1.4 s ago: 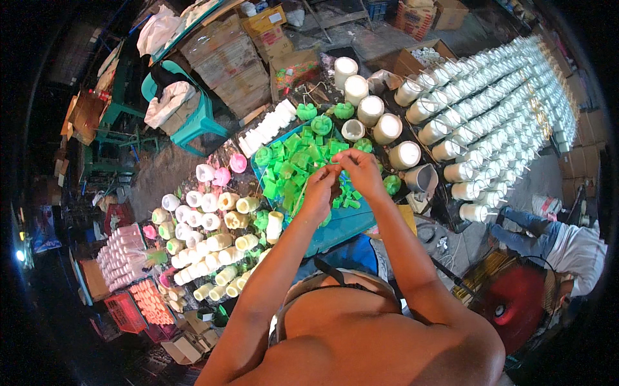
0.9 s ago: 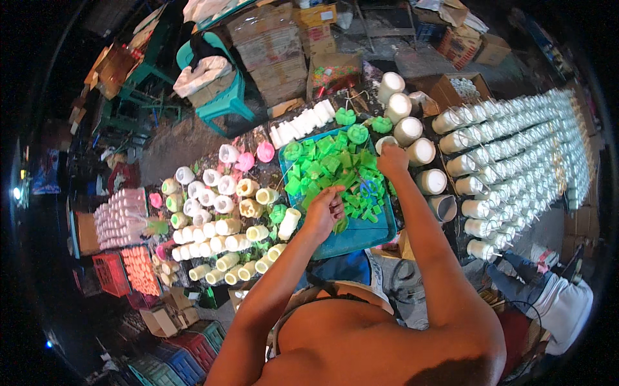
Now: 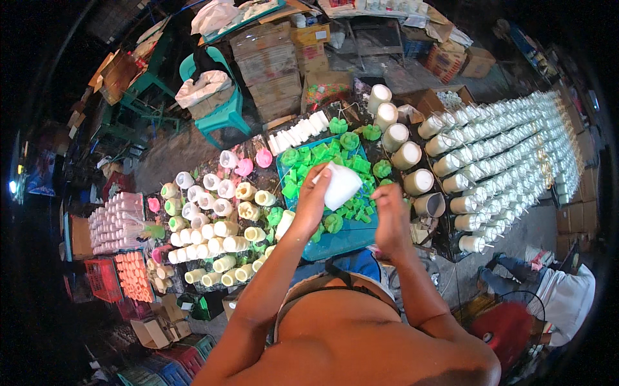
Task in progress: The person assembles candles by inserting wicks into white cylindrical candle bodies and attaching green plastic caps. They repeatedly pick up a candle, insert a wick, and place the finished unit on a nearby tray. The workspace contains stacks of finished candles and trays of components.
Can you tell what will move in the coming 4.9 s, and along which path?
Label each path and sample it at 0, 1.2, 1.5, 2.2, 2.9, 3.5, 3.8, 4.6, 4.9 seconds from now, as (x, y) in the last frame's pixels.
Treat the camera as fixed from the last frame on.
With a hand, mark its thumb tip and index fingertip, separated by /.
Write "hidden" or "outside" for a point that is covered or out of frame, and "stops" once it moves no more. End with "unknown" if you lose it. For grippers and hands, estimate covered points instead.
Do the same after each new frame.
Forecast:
white silicone candle mold: (339, 185) hidden hidden (256, 137) (357, 247) (361, 233) (363, 226) (347, 215) (342, 213)
left hand: (327, 170)/(337, 168) (351, 184)/(357, 191) (354, 187)/(358, 187) (226, 119)/(238, 107) (337, 216)/(354, 219) (362, 194)/(371, 187) (357, 199)/(366, 202) (343, 185)/(354, 187) (336, 190)/(344, 189)
right hand: (373, 197)/(374, 197) (359, 212)/(355, 200) (349, 208)/(345, 196) (365, 244)/(363, 249) (408, 260)/(407, 249) (359, 209)/(359, 206) (367, 175)/(369, 176) (355, 178)/(355, 172) (363, 172)/(359, 169)

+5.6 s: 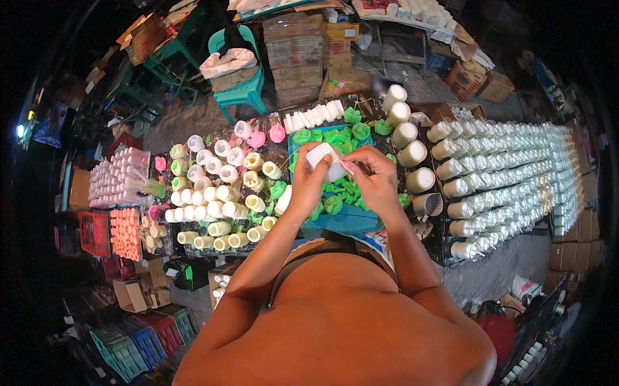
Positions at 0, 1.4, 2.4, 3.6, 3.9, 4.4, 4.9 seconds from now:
white silicone candle mold: (326, 162) (267, 195) (289, 197) (276, 221) (271, 225) (283, 180) (289, 162)
thin white wick string: (293, 154) hidden (289, 181) (262, 204) (255, 197) (270, 153) hidden
left hand: (329, 156)/(325, 148) (254, 180)/(259, 177) (295, 181)/(296, 184) (258, 194)/(262, 193) (245, 198)/(252, 194) (260, 162)/(268, 164) (253, 172)/(253, 182)
right hand: (343, 167)/(347, 160) (314, 172)/(312, 168) (306, 185)/(310, 182) (307, 214)/(306, 209) (303, 222)/(303, 218) (282, 190)/(301, 161) (287, 181)/(315, 163)

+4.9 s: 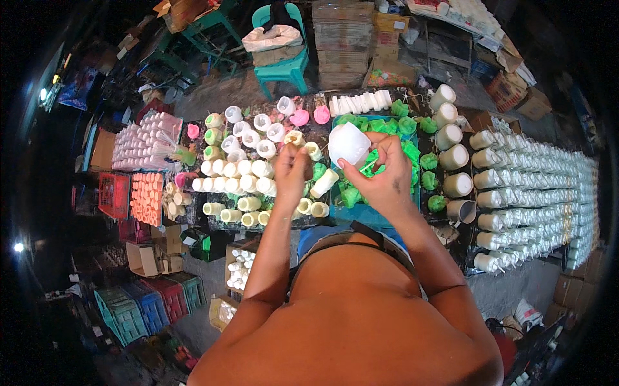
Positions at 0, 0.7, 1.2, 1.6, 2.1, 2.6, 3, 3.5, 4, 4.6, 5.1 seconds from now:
white silicone candle mold: (348, 145) (295, 161) (281, 150) (276, 152) (279, 155) (284, 158) (287, 157) (294, 153) (296, 152) (302, 151) (339, 140)
left hand: (302, 149)/(299, 160) (273, 157)/(305, 140) (270, 152)/(287, 125) (264, 151)/(281, 128) (271, 156)/(280, 134) (265, 163)/(283, 140) (276, 148)/(279, 136) (282, 145)/(288, 136) (286, 147)/(290, 134) (301, 143)/(297, 132) (292, 131)/(325, 133)
right hand: (343, 164)/(375, 150) (340, 162)/(367, 156) (326, 161)/(329, 159) (311, 159)/(313, 154) (313, 162)/(312, 158) (311, 160)/(306, 153) (315, 160)/(314, 154) (327, 156)/(328, 152) (323, 155)/(325, 150) (333, 155)/(330, 140) (348, 164)/(338, 110)

